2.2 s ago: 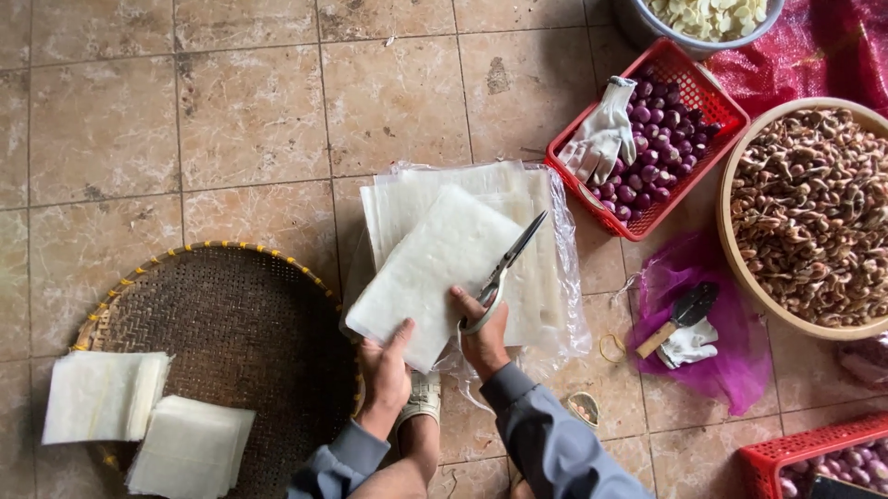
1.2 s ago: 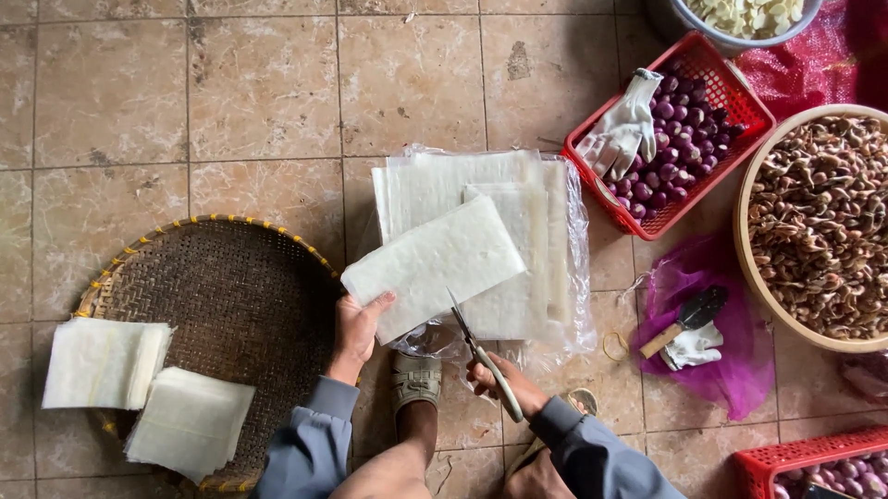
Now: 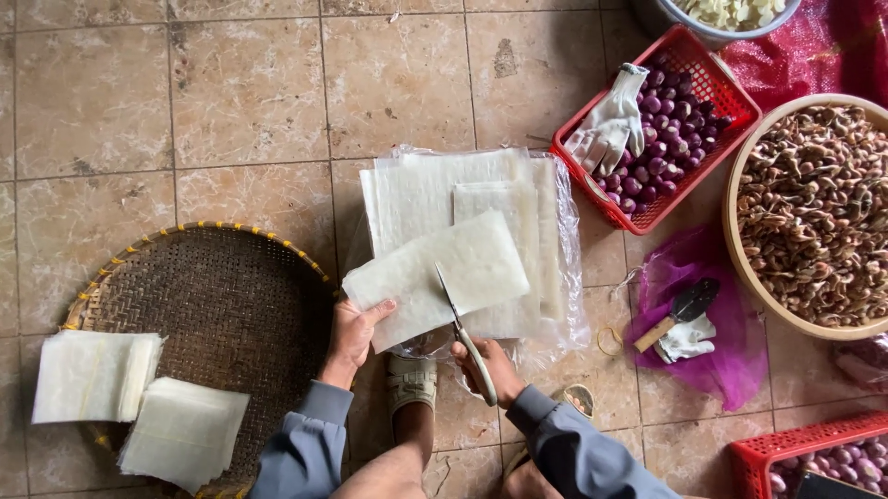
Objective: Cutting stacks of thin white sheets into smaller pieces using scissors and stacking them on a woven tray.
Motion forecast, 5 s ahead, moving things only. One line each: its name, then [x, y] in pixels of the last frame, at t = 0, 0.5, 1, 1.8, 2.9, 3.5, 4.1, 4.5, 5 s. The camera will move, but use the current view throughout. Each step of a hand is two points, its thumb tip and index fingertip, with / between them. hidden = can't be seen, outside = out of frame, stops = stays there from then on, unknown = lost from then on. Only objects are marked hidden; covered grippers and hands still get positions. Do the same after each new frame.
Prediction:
metal scissors: [461, 330] [457, 323] [451, 313] [435, 283] [494, 248] [502, 266] [547, 258] [547, 248] [543, 246]
stack of thin white sheets: [436, 279] [433, 286] [429, 284] [420, 283] [457, 266] [451, 268] [260, 321] stops
stack of thin white sheets: [495, 249] [495, 249] [495, 249] [495, 249] [495, 249] [495, 249] [495, 249] [495, 249] [489, 277]
left hand: [397, 305]/[387, 291] [395, 308]/[387, 297] [393, 305]/[386, 297] [382, 302]/[374, 291] [463, 274]/[422, 243] [450, 278]/[434, 270] [246, 325]/[237, 331] [414, 304]/[397, 282] [489, 295]/[466, 264]
right hand: [451, 344]/[460, 366] [453, 333]/[455, 359] [440, 322]/[453, 355] [430, 285]/[438, 331] [496, 276]/[508, 272] [499, 279]/[508, 274] [517, 265]/[537, 255] [520, 273]/[547, 277] [520, 276]/[545, 277]

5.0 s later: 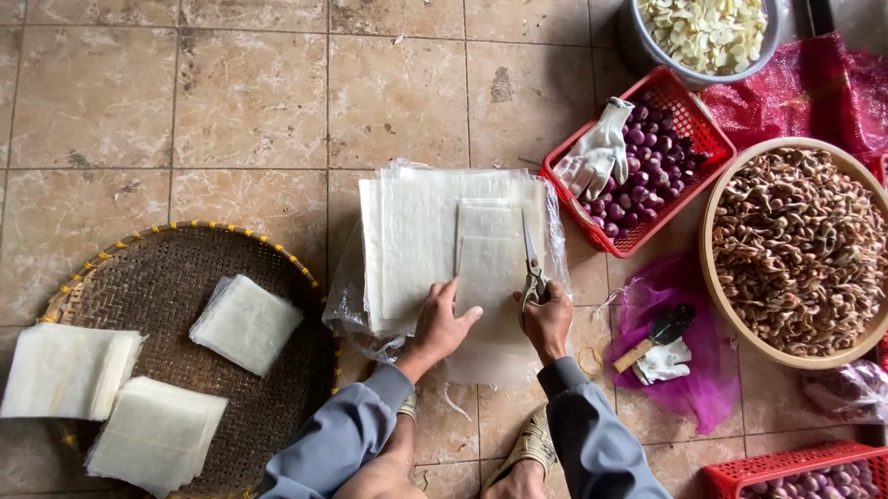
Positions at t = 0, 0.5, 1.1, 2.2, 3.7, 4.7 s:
metal scissors: [531, 266] [542, 275] [573, 269] [527, 272] [510, 373] [458, 360]
stack of thin white sheets: [493, 288] [497, 297] [506, 269] [478, 277] [403, 270] [426, 285]
left hand: [479, 312]/[457, 280] [484, 309]/[468, 297] [440, 280]/[439, 272] [438, 288]/[433, 279] [365, 307]/[353, 301] [381, 317]/[375, 298]
right hand: [509, 294]/[532, 297] [515, 294]/[536, 298] [520, 276]/[543, 266] [492, 282]/[510, 274] [509, 399]/[493, 399] [448, 378]/[457, 394]

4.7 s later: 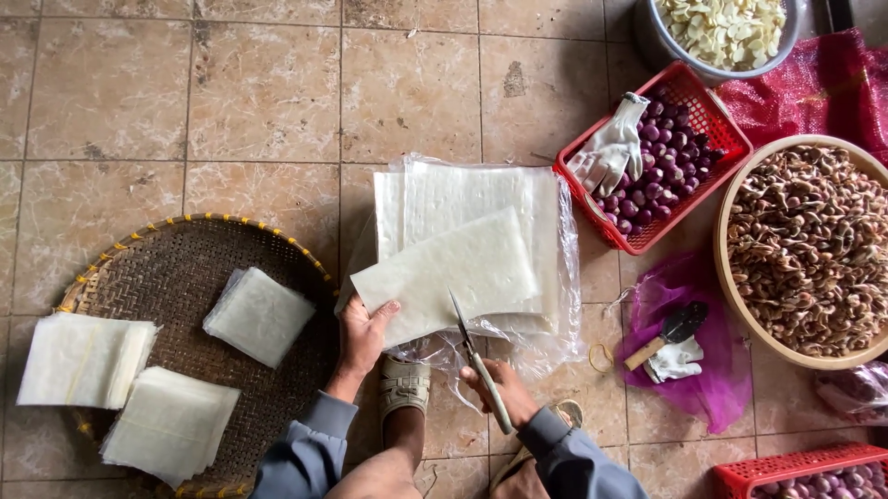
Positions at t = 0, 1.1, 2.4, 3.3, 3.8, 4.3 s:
metal scissors: [472, 352] [461, 334] [451, 310] [513, 300] [500, 252] [497, 250]
stack of thin white sheets: [444, 276] [437, 275] [434, 282] [410, 284] [463, 274] [464, 278]
left hand: [396, 307]/[390, 288] [394, 309]/[386, 299] [395, 300]/[382, 287] [404, 294]/[387, 279] [470, 288]/[436, 261] [453, 283]/[415, 277]
right hand: [462, 369]/[470, 386] [449, 351]/[461, 368] [442, 317]/[456, 366] [486, 291]/[493, 314] [497, 281]/[514, 283] [500, 281]/[513, 280]

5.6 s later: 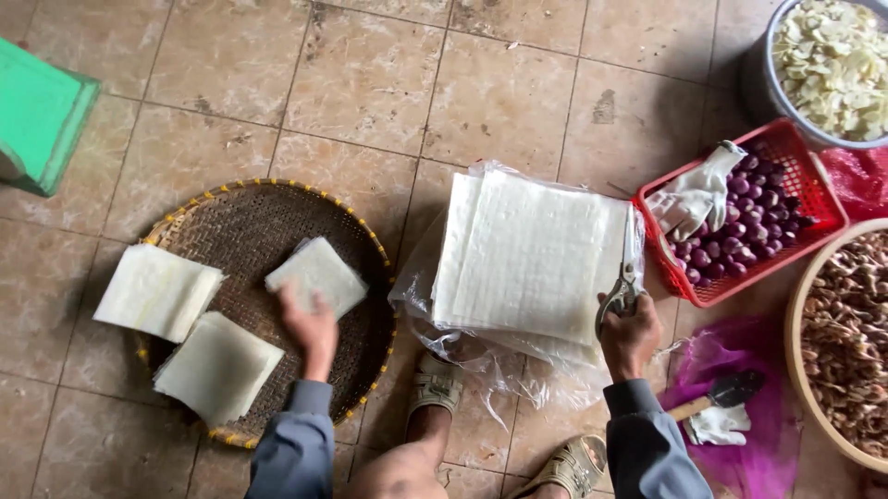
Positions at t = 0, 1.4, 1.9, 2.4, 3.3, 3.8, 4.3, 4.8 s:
metal scissors: [626, 277] [598, 277] [597, 277] [596, 278] [601, 279] [730, 291] [680, 276] [606, 367]
stack of thin white sheets: [534, 259] [550, 265] [549, 263] [546, 264] [545, 264] [619, 277] [581, 254] [509, 236]
left hand: [319, 290]/[295, 279] [509, 282]/[497, 250] [511, 278]/[487, 241] [510, 277]/[490, 240] [497, 269]/[494, 251] [501, 285]/[494, 278] [488, 271]/[492, 263] [462, 268]/[459, 257]
right hand: [601, 296]/[623, 309] [596, 306]/[607, 304] [594, 305]/[603, 305] [593, 306]/[604, 306] [590, 300]/[605, 306] [651, 279]/[683, 292] [620, 280]/[642, 289] [591, 386]/[581, 388]

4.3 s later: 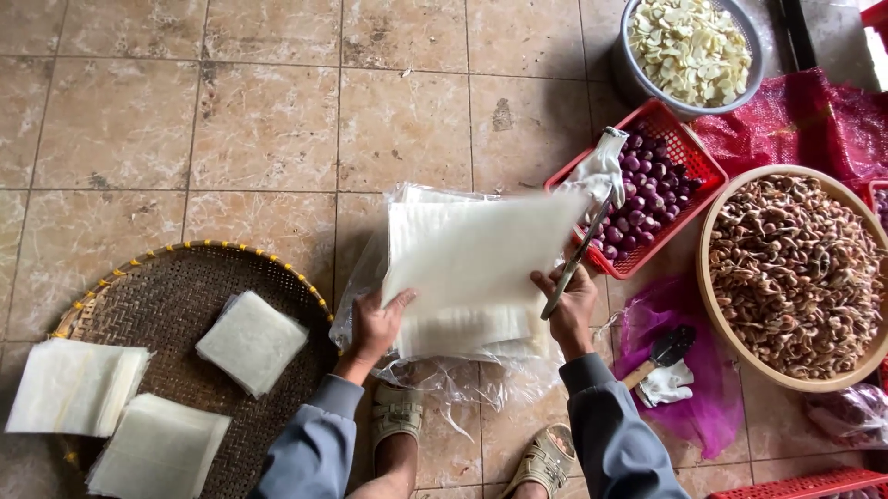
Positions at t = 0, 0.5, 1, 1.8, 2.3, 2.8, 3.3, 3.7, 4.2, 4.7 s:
metal scissors: [577, 255] [542, 355] [475, 369] [472, 369] [467, 364] [467, 350] [462, 332] [462, 332] [458, 308] [461, 295]
stack of thin white sheets: [479, 259] [415, 257] [423, 255] [424, 258] [435, 268] [438, 283] [436, 287] [438, 290] [439, 294] [432, 300]
left hand: [410, 293]/[411, 284] [386, 297]/[380, 287] [391, 302]/[391, 300] [393, 303]/[387, 301] [401, 312]/[393, 313] [407, 319]/[402, 313] [409, 320]/[400, 309] [408, 318]/[398, 308] [412, 319]/[403, 310] [417, 324]/[409, 315]
right hand: [529, 272]/[550, 275] [533, 376]/[526, 380] [473, 397]/[464, 384] [467, 394]/[467, 403] [463, 388]/[460, 397] [458, 364]/[465, 389] [459, 329]/[457, 375] [460, 337]/[466, 378] [463, 309]/[453, 345] [462, 294]/[451, 329]

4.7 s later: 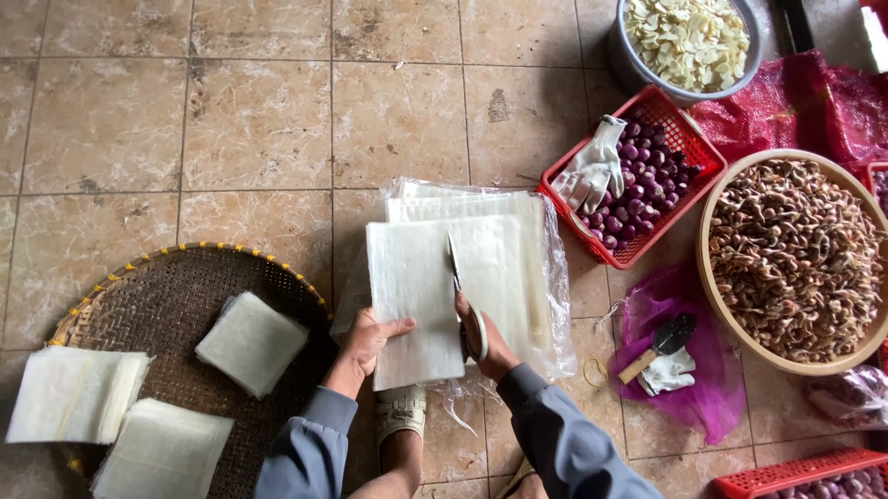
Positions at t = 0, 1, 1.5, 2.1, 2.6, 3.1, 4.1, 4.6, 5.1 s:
metal scissors: [459, 292] [478, 271] [507, 287] [483, 362] [477, 355] [470, 351] [455, 324] [499, 324] [498, 284]
stack of thin white sheets: [430, 298] [427, 304] [439, 286] [441, 283] [446, 285] [450, 303] [437, 308] [407, 310] [466, 291]
left hand: [416, 323]/[407, 313] [424, 333]/[415, 315] [412, 328]/[408, 321] [400, 316]/[398, 304] [405, 320]/[404, 307] [406, 330]/[404, 317] [407, 330]/[398, 321] [409, 322]/[395, 306] [479, 316]/[454, 305]
right hand: [460, 291]/[450, 326] [444, 315]/[454, 314] [465, 310]/[470, 304] [487, 395]/[475, 376] [472, 378]/[474, 383] [468, 373]/[470, 382] [449, 328]/[462, 375] [480, 337]/[492, 354] [484, 319]/[502, 321]

